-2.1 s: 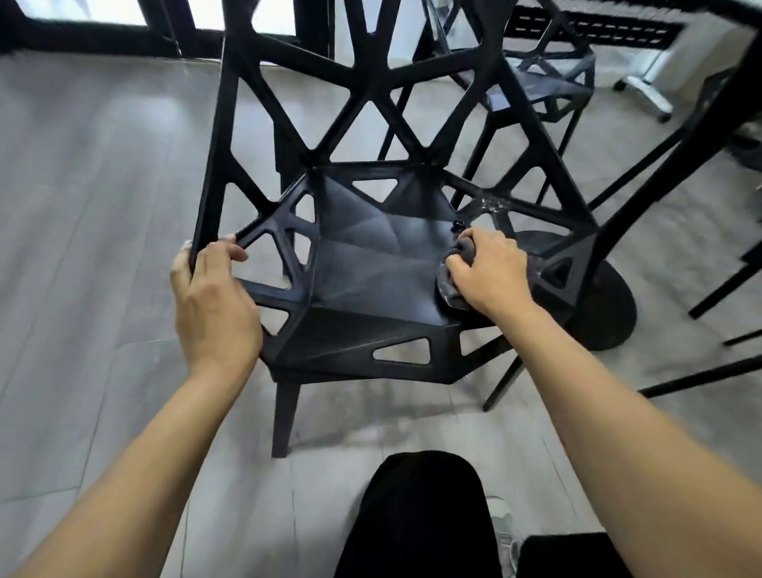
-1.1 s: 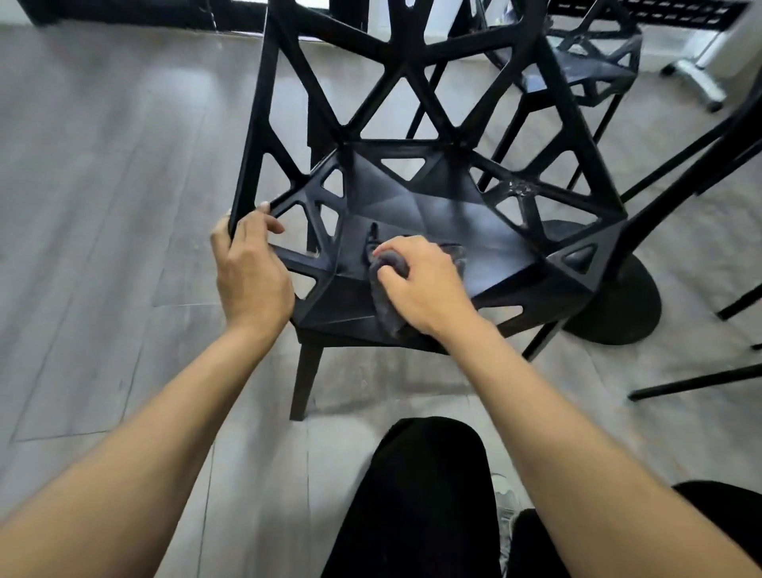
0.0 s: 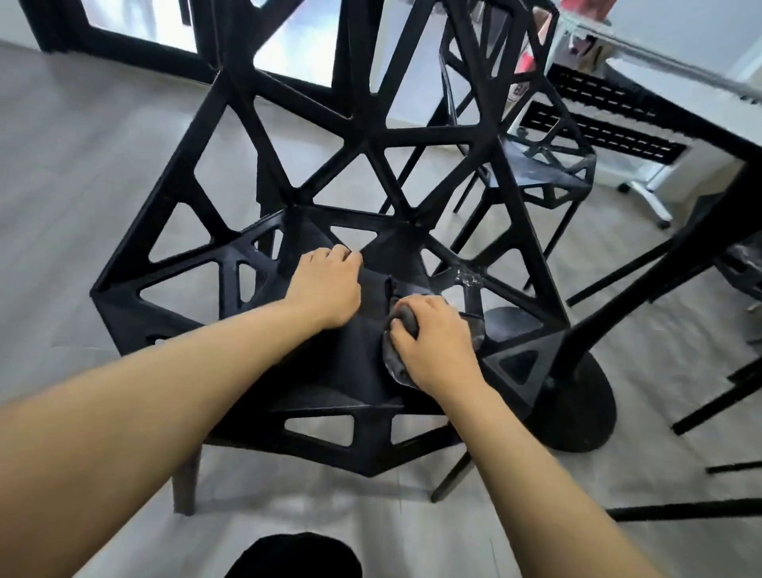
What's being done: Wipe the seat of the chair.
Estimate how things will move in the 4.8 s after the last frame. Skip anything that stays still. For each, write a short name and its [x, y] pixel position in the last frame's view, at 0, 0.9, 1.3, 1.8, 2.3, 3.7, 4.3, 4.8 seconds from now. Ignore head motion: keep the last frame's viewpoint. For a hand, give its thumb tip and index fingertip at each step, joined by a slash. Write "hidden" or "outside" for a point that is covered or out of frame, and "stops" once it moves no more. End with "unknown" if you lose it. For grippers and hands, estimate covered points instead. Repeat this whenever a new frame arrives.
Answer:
dark gray cloth: [407, 334] [411, 244] [423, 226] [416, 220] [437, 258] [411, 298] [398, 300] [421, 219]
left hand: [351, 279]/[352, 264] [352, 253]/[355, 242] [352, 254]/[355, 246] [352, 253]/[353, 243] [357, 254]/[360, 247] stops
right hand: [394, 321]/[397, 314] [379, 234]/[392, 220] [417, 224]/[435, 210] [409, 216]/[435, 216] [445, 265]/[457, 253] [400, 302]/[404, 292] [391, 296]/[401, 284] [414, 215]/[439, 211]

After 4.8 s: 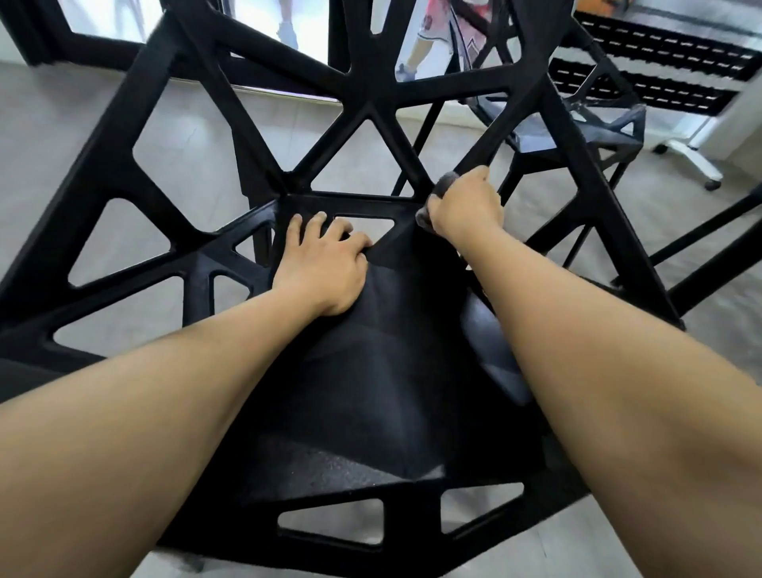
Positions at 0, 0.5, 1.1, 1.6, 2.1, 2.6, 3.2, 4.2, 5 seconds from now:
dark gray cloth: [441, 197] [462, 200] [431, 234] [431, 212] [381, 313] [460, 373] [591, 440] [695, 251] [547, 97]
left hand: [361, 249]/[368, 238] [361, 248]/[367, 237] [360, 249]/[365, 238] [360, 250]/[366, 237] [346, 254]/[354, 236] [288, 339]/[310, 318] [259, 412]/[261, 382] [432, 335]/[432, 297] [435, 336]/[437, 294]
right hand: [431, 192]/[463, 184] [466, 203]/[470, 201] [416, 247]/[429, 231] [407, 203]/[421, 193] [360, 322]/[374, 311] [442, 375]/[442, 360] [573, 445]/[584, 410] [679, 251]/[710, 224] [538, 98]/[572, 83]

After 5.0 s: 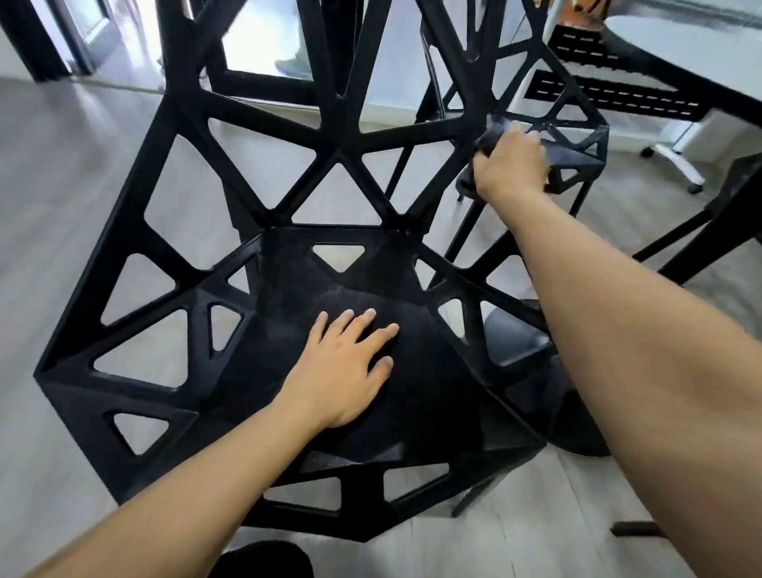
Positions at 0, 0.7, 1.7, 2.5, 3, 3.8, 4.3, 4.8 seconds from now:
dark gray cloth: [488, 149] [546, 306] [386, 239] [319, 323] [326, 302] [301, 250] [219, 299] [213, 422]
left hand: [387, 353]/[393, 317] [387, 350]/[394, 317] [388, 352]/[394, 314] [215, 405]/[220, 375] [86, 346]/[60, 284] [79, 353]/[63, 285] [79, 353]/[64, 284] [82, 345]/[65, 281]
right hand: [479, 151]/[509, 137] [542, 305]/[572, 293] [379, 235]/[393, 229] [305, 327]/[305, 308] [315, 297]/[319, 290] [286, 242]/[303, 240] [205, 285]/[209, 279] [183, 443]/[206, 396]

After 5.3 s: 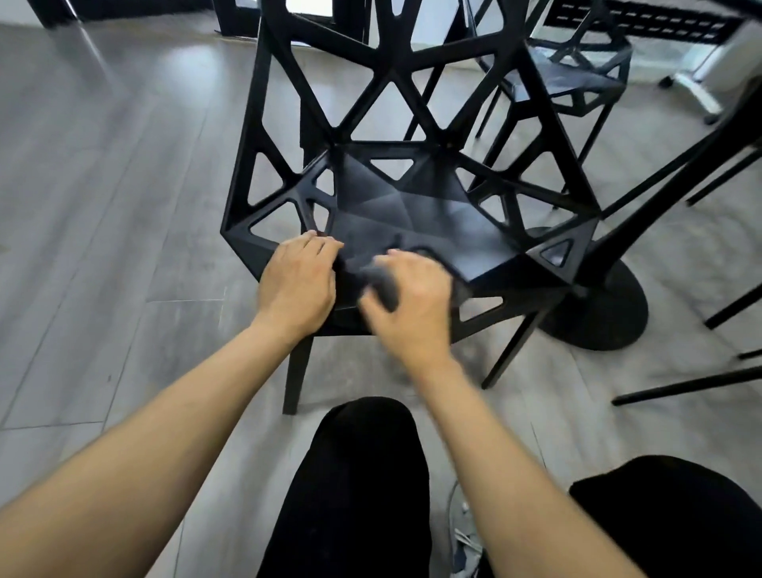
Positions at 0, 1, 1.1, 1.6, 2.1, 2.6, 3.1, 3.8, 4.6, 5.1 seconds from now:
dark gray cloth: [383, 281] [495, 293] [523, 281] [479, 240] [425, 187] [403, 158] [333, 158] [404, 165] [414, 218] [482, 259]
left hand: [325, 266]/[331, 248] [328, 265]/[331, 256] [335, 262]/[330, 259] [390, 252]/[386, 229] [391, 221]/[386, 195] [394, 222]/[388, 193] [390, 219]/[384, 192] [389, 219]/[383, 190] [380, 217]/[379, 197] [361, 245]/[366, 237]
right hand: [368, 292]/[374, 268] [487, 290]/[492, 273] [519, 276]/[524, 269] [471, 224]/[483, 222] [417, 182]/[433, 171] [400, 146]/[414, 146] [328, 146]/[335, 141] [381, 155]/[391, 147] [407, 219]/[406, 221] [479, 259]/[480, 244]

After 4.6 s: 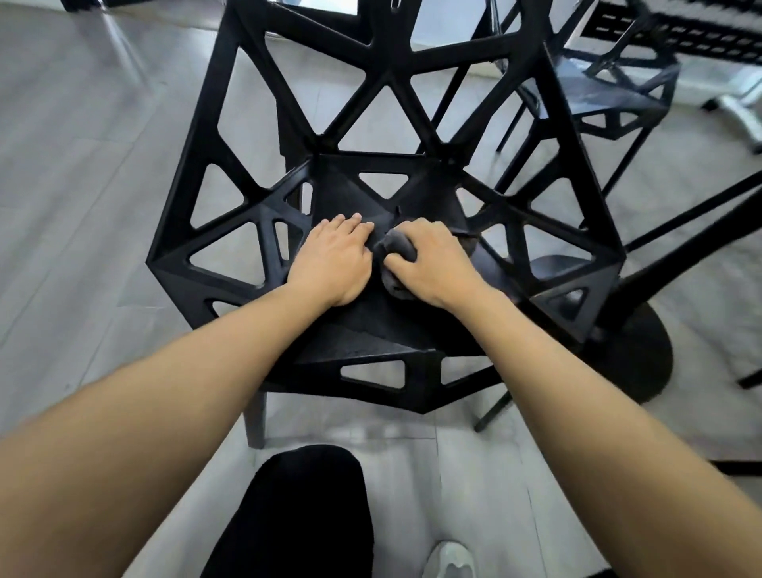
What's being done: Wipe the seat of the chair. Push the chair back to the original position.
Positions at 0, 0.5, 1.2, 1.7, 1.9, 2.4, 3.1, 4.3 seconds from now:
dark gray cloth: [400, 253] [475, 316] [522, 342] [593, 271] [590, 232] [545, 85] [735, 39] hidden
left hand: [361, 246]/[365, 221] [331, 282]/[341, 270] [324, 308]/[335, 285] [347, 297]/[333, 298] [408, 286]/[401, 269] [418, 283]/[411, 259] outside unknown
right hand: [389, 255]/[391, 254] [470, 316]/[475, 296] [514, 345]/[532, 323] [586, 268]/[618, 254] [590, 226]/[621, 208] [540, 86]/[558, 64] [721, 59]/[739, 11] unknown

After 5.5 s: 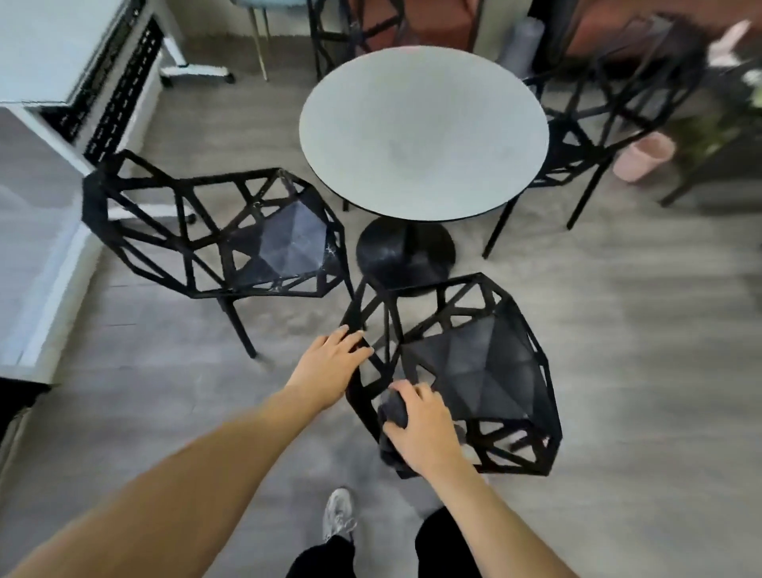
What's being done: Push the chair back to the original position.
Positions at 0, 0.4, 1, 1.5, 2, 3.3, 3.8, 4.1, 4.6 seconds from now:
dark gray cloth: [395, 417] [423, 451] [458, 478] [568, 550] [673, 518] [753, 375] [698, 403] [665, 372] [501, 336]
black geometric lattice chair: [450, 369] [449, 374] [450, 376] [458, 405] [482, 404] [559, 348] [564, 344] stops
left hand: [344, 365]/[372, 339] [348, 369]/[369, 341] [363, 391]/[368, 349] [418, 503]/[390, 450] [514, 548]/[464, 507] [694, 436]/[617, 432] [660, 435]/[625, 421] [619, 424]/[582, 408] [445, 418]/[413, 395]
right hand: [385, 420]/[391, 385] [356, 438]/[378, 410] [403, 479]/[397, 452] [511, 571]/[491, 534] [615, 541]/[596, 528] [724, 387]/[705, 370] [706, 421]/[677, 392] [668, 390]/[647, 361] [506, 356]/[490, 315]

